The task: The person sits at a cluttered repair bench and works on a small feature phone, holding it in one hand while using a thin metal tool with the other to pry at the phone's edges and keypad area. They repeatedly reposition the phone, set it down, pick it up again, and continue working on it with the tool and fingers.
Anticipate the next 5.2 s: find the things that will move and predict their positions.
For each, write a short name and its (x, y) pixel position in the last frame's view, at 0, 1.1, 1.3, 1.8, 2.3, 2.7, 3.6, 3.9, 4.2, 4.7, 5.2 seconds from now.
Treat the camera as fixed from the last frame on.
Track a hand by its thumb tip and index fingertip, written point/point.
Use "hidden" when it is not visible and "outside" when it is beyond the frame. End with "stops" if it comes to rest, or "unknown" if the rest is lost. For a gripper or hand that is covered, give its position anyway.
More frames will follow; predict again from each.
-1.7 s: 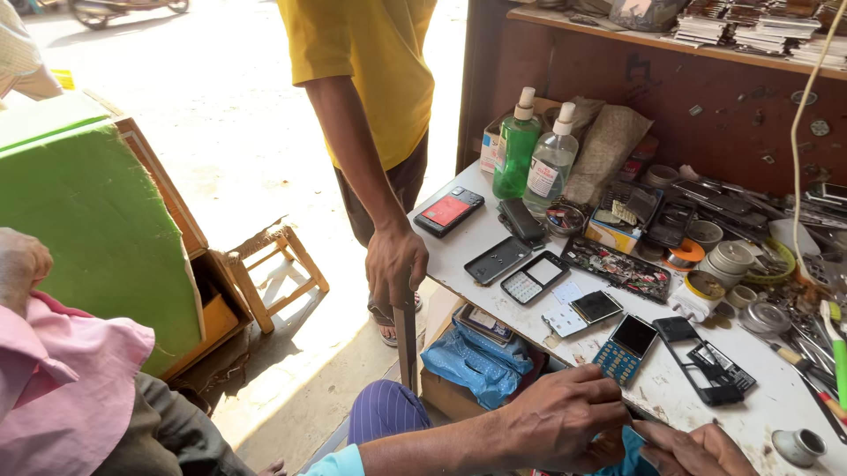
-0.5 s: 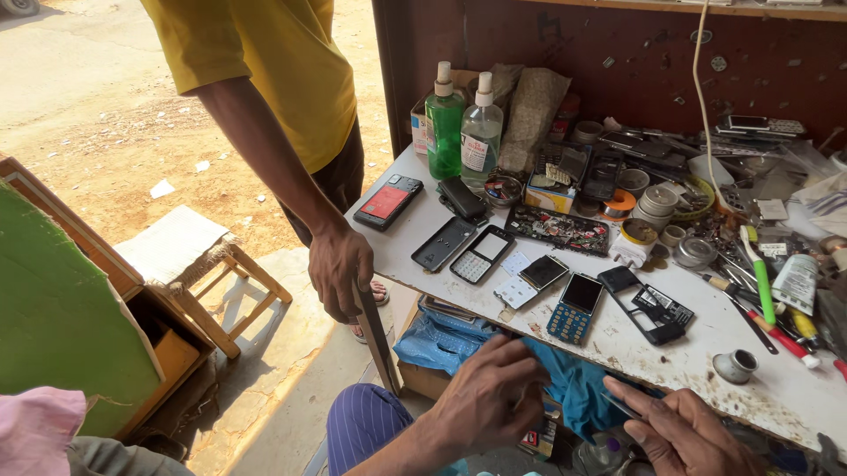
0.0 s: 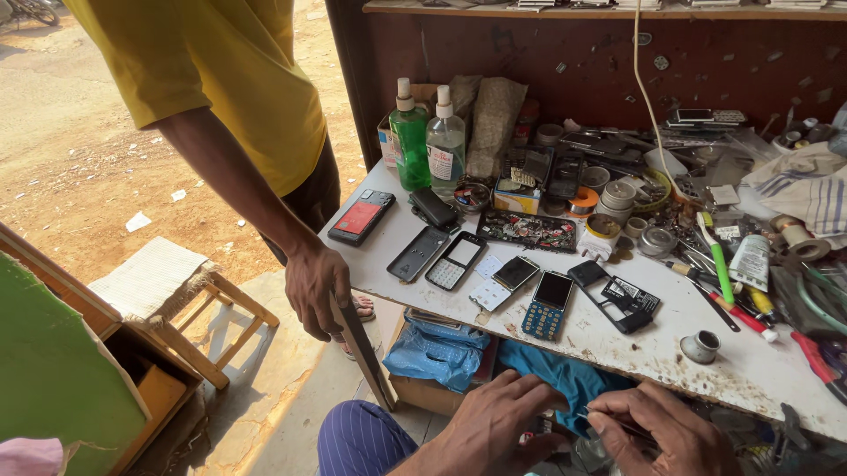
metal tweezers: (619, 426) (599, 389) (596, 385) (592, 399) (593, 400) (602, 394) (619, 379) (680, 355) (625, 331) (591, 301) (591, 315)
teal cloth: (566, 379) (544, 380) (562, 389) (565, 393) (560, 389) (566, 394) (569, 381) stops
left hand: (566, 451)/(564, 410) (553, 405)/(543, 401) (539, 393)/(529, 391) (559, 414)/(558, 395) (543, 415)/(543, 398) (545, 394)/(528, 384) (531, 393)/(534, 393) (512, 385)/(520, 378) (447, 293)/(488, 284) (548, 321)/(516, 283) (546, 329)/(526, 272)
right hand: (598, 420)/(600, 407) (583, 389)/(578, 385) (594, 388)/(602, 376) (581, 405)/(598, 391) (580, 404)/(586, 385) (590, 399)/(588, 390) (624, 390)/(641, 378) (639, 352)/(658, 329) (592, 328)/(596, 303) (565, 299)/(579, 312) (559, 312)/(575, 318)

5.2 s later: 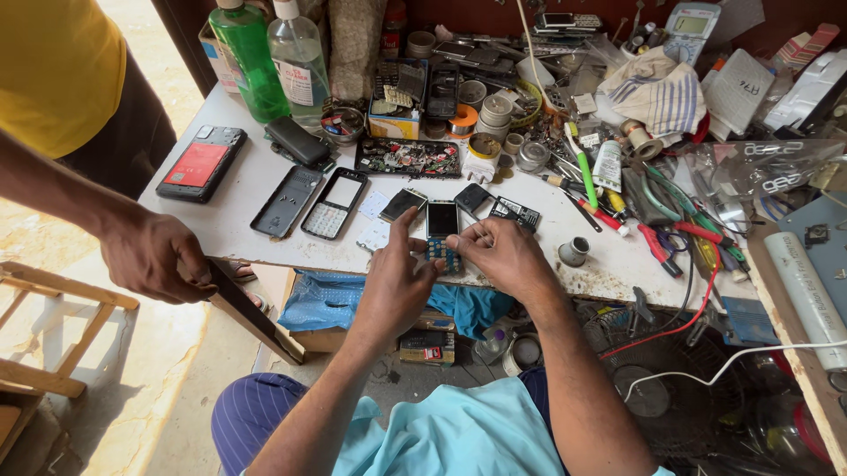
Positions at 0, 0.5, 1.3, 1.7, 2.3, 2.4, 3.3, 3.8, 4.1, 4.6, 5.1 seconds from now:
blue feature phone board with screen: (442, 235) (452, 235) (470, 196) (464, 187) (459, 189) stops
metal tweezers: (482, 239) (496, 249) (537, 205) (553, 219) (534, 237) (527, 225) (596, 218) (511, 212) (509, 216) stops
left hand: (441, 263)/(413, 206) (445, 268)/(421, 210) (466, 240)/(467, 174) (464, 230)/(462, 174) (460, 235)/(458, 170) (461, 235)/(459, 171) (446, 240)/(449, 168) (451, 232)/(449, 169) stops
right hand: (451, 243)/(467, 245) (467, 254)/(469, 247) (532, 219)/(534, 175) (541, 224)/(558, 204) (531, 242)/(526, 215) (538, 231)/(535, 200) (577, 219)/(573, 198) (497, 216)/(499, 203) (484, 220)/(488, 207) (478, 225)/(480, 215) (480, 223)/(485, 215)

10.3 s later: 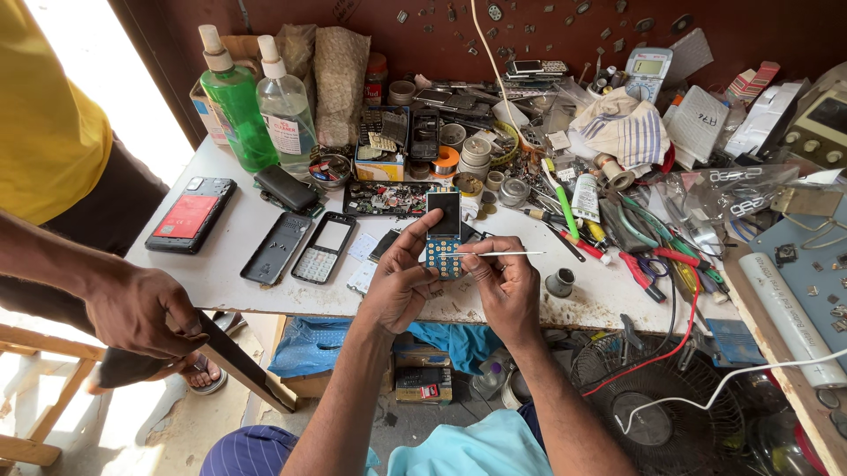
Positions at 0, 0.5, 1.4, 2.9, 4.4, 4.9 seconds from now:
metal tweezers: (494, 254) (493, 254) (492, 255) (492, 256) (500, 242) (517, 243)
right hand: (470, 256)/(476, 247) (469, 258)/(473, 249) (467, 259)/(470, 252) (467, 260)/(471, 253) (481, 249)/(494, 234) (501, 250)/(513, 235)

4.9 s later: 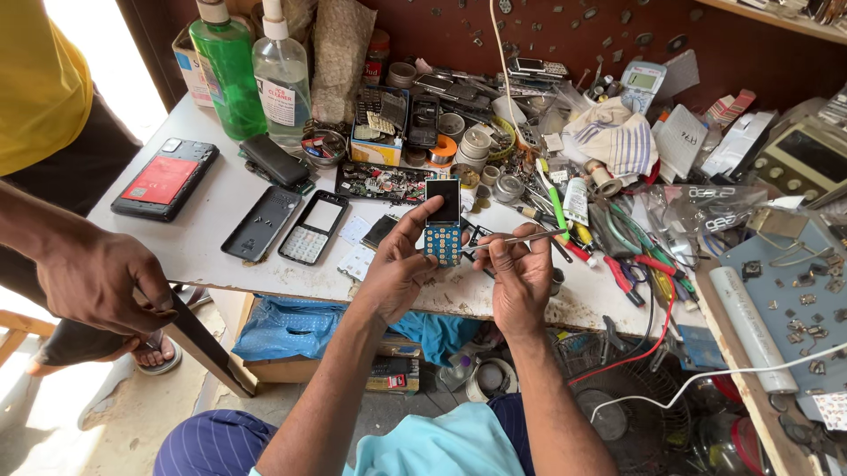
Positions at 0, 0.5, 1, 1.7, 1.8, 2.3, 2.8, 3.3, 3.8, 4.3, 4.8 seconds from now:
metal tweezers: (516, 239) (520, 274) (537, 282) (541, 279) (541, 274) (517, 266) (488, 264) (488, 262) (481, 263) stops
left hand: (439, 262)/(439, 200) (437, 261)/(439, 199) (435, 260)/(437, 198) (435, 266)/(441, 196) (435, 268)/(441, 198) (436, 258)/(431, 194) (435, 259)/(422, 190) stops
right hand: (500, 245)/(513, 231) (522, 279)/(523, 252) (521, 295)/(525, 267) (515, 288)/(526, 267) (518, 282)/(532, 260) (511, 269)/(504, 258) (484, 259)/(485, 244) (465, 269)/(462, 251) (458, 272)/(452, 255) stops

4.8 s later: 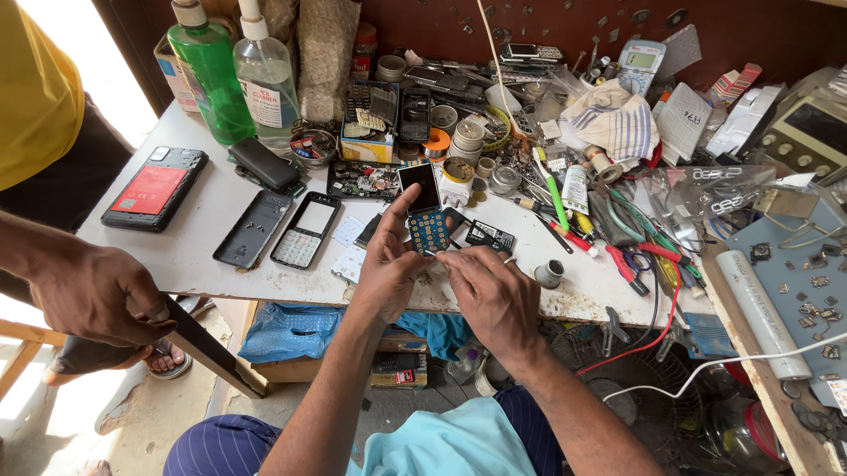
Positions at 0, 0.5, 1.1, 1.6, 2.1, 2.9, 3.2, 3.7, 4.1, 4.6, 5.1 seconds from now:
blue feature phone board with screen: (423, 208) (429, 211) (428, 211) (430, 211) (431, 212) (430, 215) (430, 223) (427, 242) (426, 238) stops
metal tweezers: (472, 257) (474, 261) (475, 259) (470, 265) (470, 266) (480, 265) (480, 265) (509, 347) (532, 343) (524, 345) (503, 290)
left hand: (435, 260)/(417, 187) (438, 261)/(423, 189) (433, 263)/(422, 189) (434, 265)/(424, 191) (436, 264)/(423, 191) (433, 267)/(424, 193) (434, 268)/(414, 188) (417, 291)/(407, 208) (415, 288)/(407, 205) (412, 288)/(407, 203) (418, 280)/(404, 200)
right hand: (449, 268)/(443, 253) (450, 264)/(446, 254) (450, 267)/(446, 254) (448, 263)/(447, 254) (455, 261)/(453, 257) (456, 267)/(464, 250) (455, 277)/(464, 243) (490, 345)/(492, 338) (473, 364)/(477, 336) (466, 371)/(471, 350) (484, 308)/(474, 270)

